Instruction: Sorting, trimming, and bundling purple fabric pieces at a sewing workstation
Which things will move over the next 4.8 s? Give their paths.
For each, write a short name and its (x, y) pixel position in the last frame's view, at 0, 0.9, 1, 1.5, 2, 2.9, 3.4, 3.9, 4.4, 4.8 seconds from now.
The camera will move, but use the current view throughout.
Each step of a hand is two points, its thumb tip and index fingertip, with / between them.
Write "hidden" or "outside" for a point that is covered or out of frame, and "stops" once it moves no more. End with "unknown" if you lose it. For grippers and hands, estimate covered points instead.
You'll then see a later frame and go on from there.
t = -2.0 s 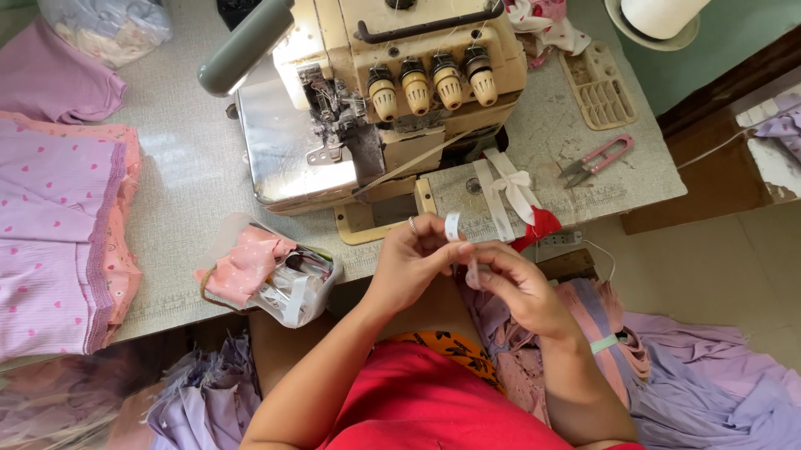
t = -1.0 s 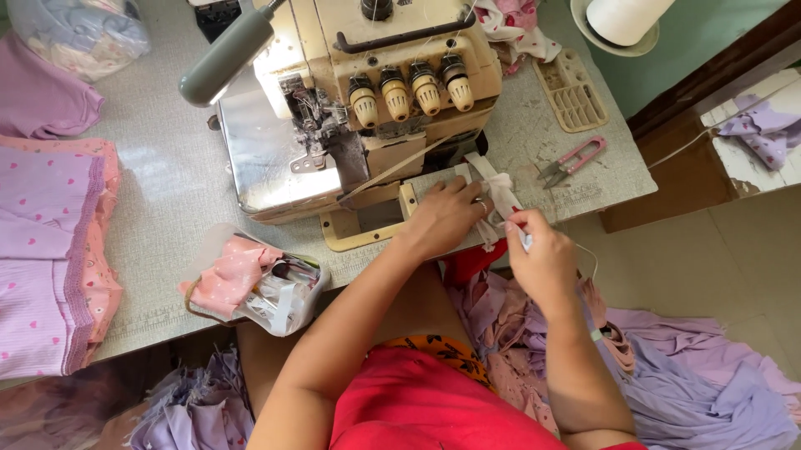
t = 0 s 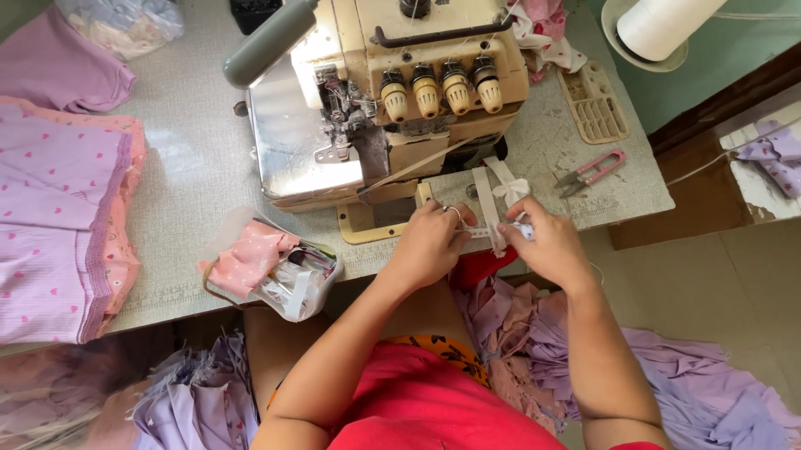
white size label strip: (498, 233) (468, 227) (467, 227) (485, 227) (482, 231) (442, 236) stops
clear plastic container of labels and scraps: (275, 265) (275, 265) (275, 265) (275, 265) (275, 265) (275, 265) (371, 278) (583, 128) (577, 101) (577, 101)
thin brown strip: (208, 286) (208, 286) (208, 286) (208, 286) (208, 286) (208, 286) (375, 209) (520, 142) (518, 126) (630, 74)
left hand: (468, 238)/(469, 229) (428, 232)/(431, 228) (425, 231)/(427, 227) (442, 240)/(448, 236) (441, 234)/(446, 226) (407, 349)/(404, 342) (337, 398)/(338, 384) (364, 363)/(370, 344) (351, 365)/(355, 344) (335, 357)/(340, 336)
right hand: (500, 234)/(507, 222) (513, 229)/(499, 220) (513, 230)/(500, 218) (531, 223)/(523, 211) (529, 253)/(530, 244) (381, 299)/(370, 255) (408, 342)/(427, 298) (572, 175)/(616, 158) (527, 165)/(498, 154) (608, 104)/(641, 79)

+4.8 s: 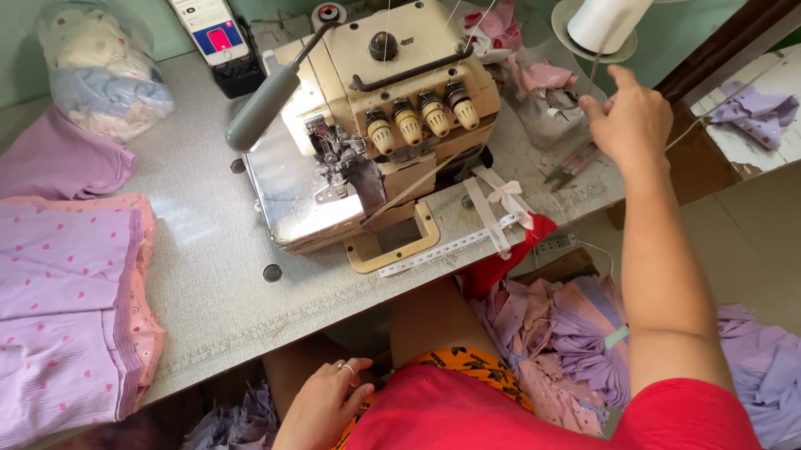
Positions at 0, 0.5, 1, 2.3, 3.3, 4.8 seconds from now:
thin brown strip: (595, 69) (599, 132) stops
bundle of pink and lilac fabric pieces: (526, 331) (526, 331) (526, 331) (513, 320) (436, 335) (437, 332)
left hand: (371, 387)/(372, 365) (364, 384)/(364, 363) (377, 398)/(376, 378) (462, 385)/(451, 382) (447, 391)/(436, 347) (439, 365)/(434, 362)
right hand: (580, 100)/(606, 71) (608, 218)/(614, 209) (547, 260)/(552, 234) (511, 364)/(528, 346) (457, 367)/(457, 361) (446, 358)/(444, 356)

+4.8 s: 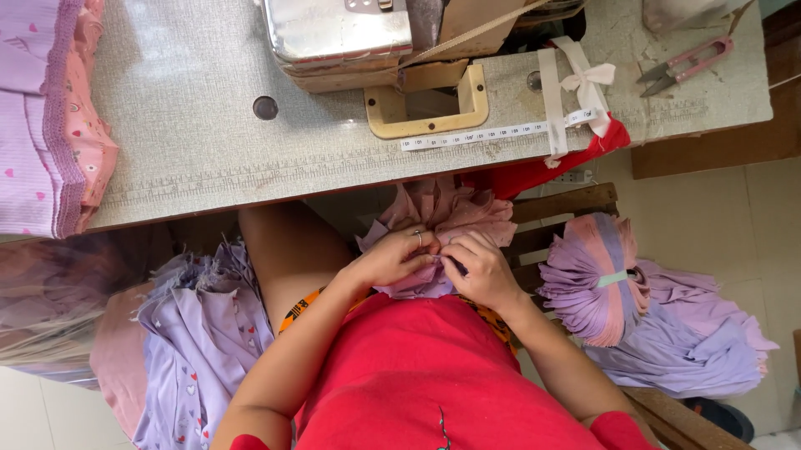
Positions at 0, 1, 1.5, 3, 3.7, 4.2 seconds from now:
lilac fabric tie: (436, 256) (448, 262) (447, 264) (448, 255) (450, 264) (443, 245)
left hand: (434, 260)/(429, 256) (437, 266)/(432, 259) (439, 270)/(434, 259) (436, 249)/(440, 249) (438, 257)/(439, 252) (438, 239)/(444, 227)
right hand: (444, 255)/(442, 252) (453, 270)/(461, 262) (450, 280)/(465, 273) (447, 264)/(454, 260) (452, 279)/(459, 279) (458, 289)/(465, 288)

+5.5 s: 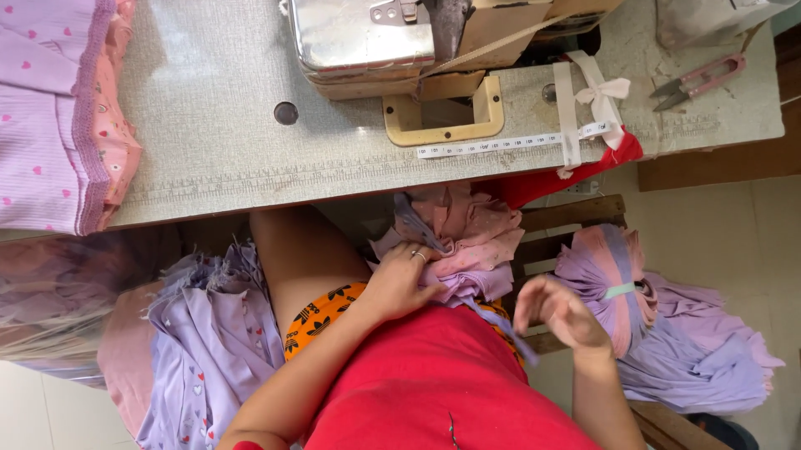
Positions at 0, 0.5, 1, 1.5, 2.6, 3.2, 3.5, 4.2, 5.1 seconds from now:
bunch of purple heart-print fabric strips: hidden hidden hidden hidden (461, 275) (490, 276) (480, 275) (507, 254) (451, 326)
left hand: (440, 288)/(435, 262) (440, 299)/(437, 295) (444, 279)/(440, 272) (445, 282)/(438, 278) (444, 280)/(446, 258) (446, 278)/(450, 274) (451, 280)/(457, 279) (442, 269)/(439, 268) (436, 259)/(455, 234)
right hand: (549, 311)/(512, 290) (475, 289)/(464, 276) (469, 271)/(465, 256) (472, 272)/(471, 272) (472, 282)/(471, 268) (517, 284)/(513, 263) (499, 285)/(488, 255) (545, 261)/(544, 239) (485, 378)/(480, 362)

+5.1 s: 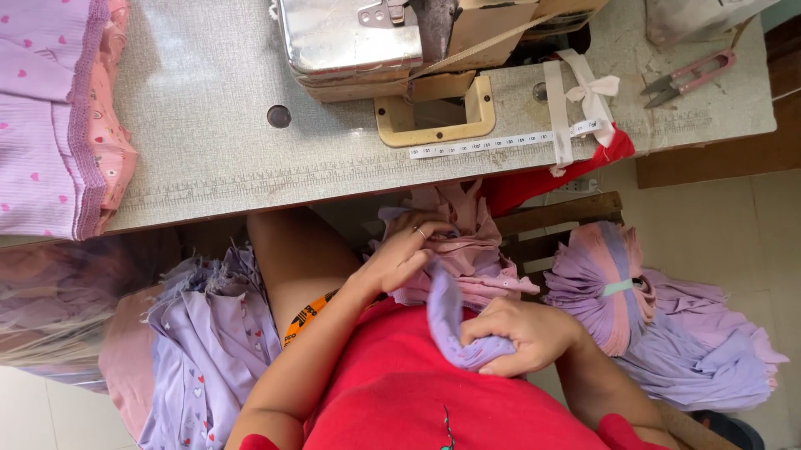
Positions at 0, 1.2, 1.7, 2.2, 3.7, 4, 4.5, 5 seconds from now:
lilac fabric tie: hidden hidden (425, 234) (472, 277) (492, 313) (473, 289) stops
bunch of purple heart-print fabric strips: (448, 323) (274, 53) (255, 72) stops
left hand: (432, 257)/(451, 232) (409, 245)/(440, 225) (432, 246)/(429, 235) (450, 293)/(464, 254) (489, 290)/(464, 289) (472, 294)/(457, 284) (463, 293)/(467, 282) (465, 276)/(464, 275)
right hand: (481, 372)/(475, 356) (170, 0)/(277, 82) (485, 270)/(489, 275) (481, 294)/(479, 268) (465, 308)/(477, 312) (464, 306)/(473, 310) (472, 283)/(475, 284) (473, 283)/(478, 282)

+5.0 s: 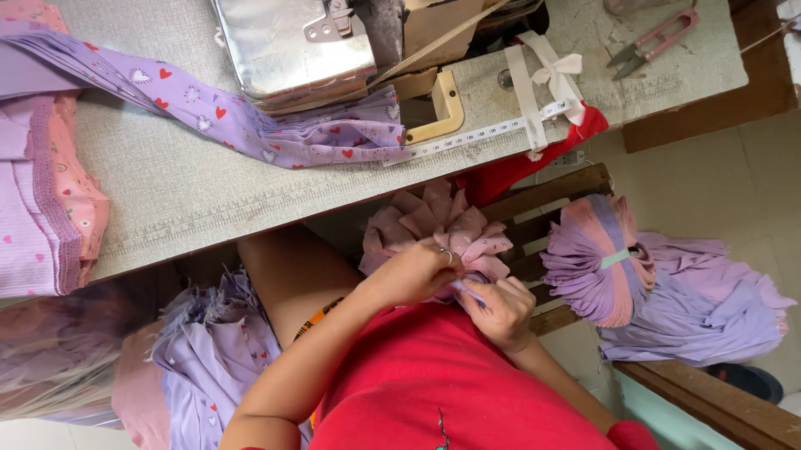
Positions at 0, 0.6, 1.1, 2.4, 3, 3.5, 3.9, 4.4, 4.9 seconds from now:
bundle of pink and lilac fabric pieces: (436, 240) (441, 243) (510, 252) (449, 256) stops
lilac fabric tie: (466, 288) (464, 279) (608, 266) hidden hidden hidden hidden hidden hidden
bunch of purple heart-print fabric strips: (203, 110) (203, 110) (203, 110) (163, 123) (301, 214) (225, 268) (314, 335) (438, 262) (405, 252)
stack of lilac and pink lace-trimmed garments: (43, 169) (43, 169) (43, 169) (43, 169) outside outside outside stops
left hand: (455, 277)/(455, 276) (427, 269)/(415, 267) (524, 382)/(542, 355) (311, 283)/(318, 264) (20, 151)/outside (63, 98)/outside (374, 316)/(393, 296) (378, 269)/(370, 251) (358, 309)/(375, 289)
right hand: (464, 283)/(468, 282) (489, 289)/(498, 267) (543, 284)/(565, 265) (335, 170)/(354, 146) (437, 188)/(423, 162) (457, 265)/(409, 231) (510, 308)/(511, 288) (562, 265)/(562, 249) (554, 253)/(563, 234)

